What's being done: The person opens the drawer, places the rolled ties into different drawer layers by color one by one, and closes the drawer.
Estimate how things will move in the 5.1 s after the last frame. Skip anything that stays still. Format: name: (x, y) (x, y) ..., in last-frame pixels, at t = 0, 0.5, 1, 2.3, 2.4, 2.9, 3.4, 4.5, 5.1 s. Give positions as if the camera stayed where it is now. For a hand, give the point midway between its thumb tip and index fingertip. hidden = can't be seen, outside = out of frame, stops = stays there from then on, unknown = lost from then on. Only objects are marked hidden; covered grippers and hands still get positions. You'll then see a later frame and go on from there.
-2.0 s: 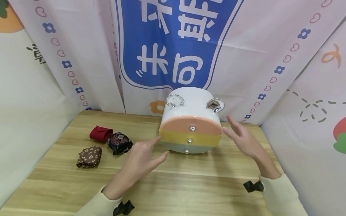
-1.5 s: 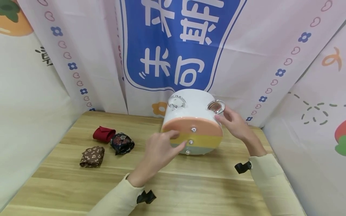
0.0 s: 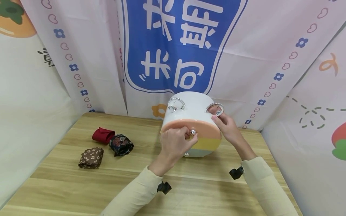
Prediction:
peach pink drawer: (192, 129) (193, 130) (192, 133) (191, 139) (191, 140) (192, 142) stops
left hand: (188, 136) (187, 138) (187, 142) (185, 153) (185, 154) (186, 160) (187, 161) (131, 154) (97, 136)

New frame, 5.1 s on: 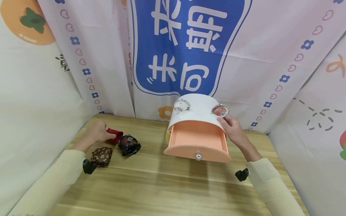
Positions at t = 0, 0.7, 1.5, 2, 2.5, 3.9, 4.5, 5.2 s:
red rolled tie: (114, 136) (113, 136) (113, 135) (114, 126) (121, 124) (168, 124) (184, 128) (193, 132)
left hand: (107, 135) (106, 135) (107, 136) (106, 128) (112, 125) (159, 125) (176, 128) (185, 132)

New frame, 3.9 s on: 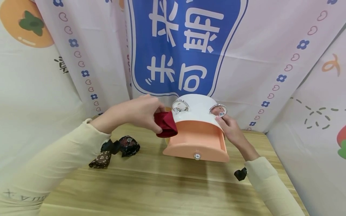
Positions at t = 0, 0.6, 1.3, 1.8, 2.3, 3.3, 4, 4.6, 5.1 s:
red rolled tie: (166, 124) (182, 128) (191, 132) (194, 136) stops
left hand: (157, 125) (174, 128) (183, 132) (187, 139) (189, 139) (177, 142) (187, 165) (192, 162) (193, 161)

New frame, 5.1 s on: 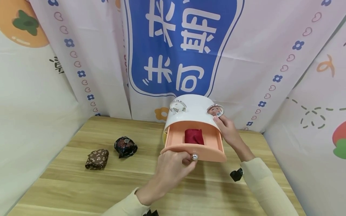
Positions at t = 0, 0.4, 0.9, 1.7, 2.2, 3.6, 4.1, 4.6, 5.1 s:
peach pink drawer: (194, 146) (194, 144) (194, 141) (194, 135) (194, 132) stops
left hand: (190, 161) (190, 160) (190, 155) (188, 146) (187, 141) (184, 148) (184, 153) (184, 151) (184, 150)

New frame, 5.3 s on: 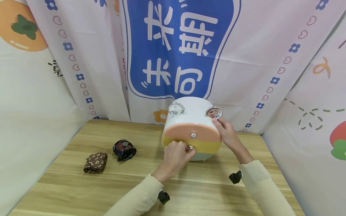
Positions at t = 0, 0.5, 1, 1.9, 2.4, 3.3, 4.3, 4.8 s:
yellow drawer: (191, 146) (192, 146) (192, 148) (192, 151) (192, 153) (192, 157) stops
left hand: (185, 152) (184, 152) (185, 155) (185, 164) (186, 168) (185, 177) (183, 183) (162, 192)

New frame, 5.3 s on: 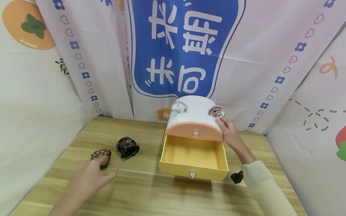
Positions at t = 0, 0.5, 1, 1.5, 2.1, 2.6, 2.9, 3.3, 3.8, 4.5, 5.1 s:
brown floral rolled tie: (101, 157) (101, 157) (99, 159) (98, 158) (98, 159) (102, 153) (109, 146) (125, 138) (146, 137) (177, 144) (189, 150)
left hand: (109, 164) (93, 160) (94, 160) (96, 159) (94, 159) (97, 153) (105, 145) (120, 137) (141, 137) (172, 144) (185, 151)

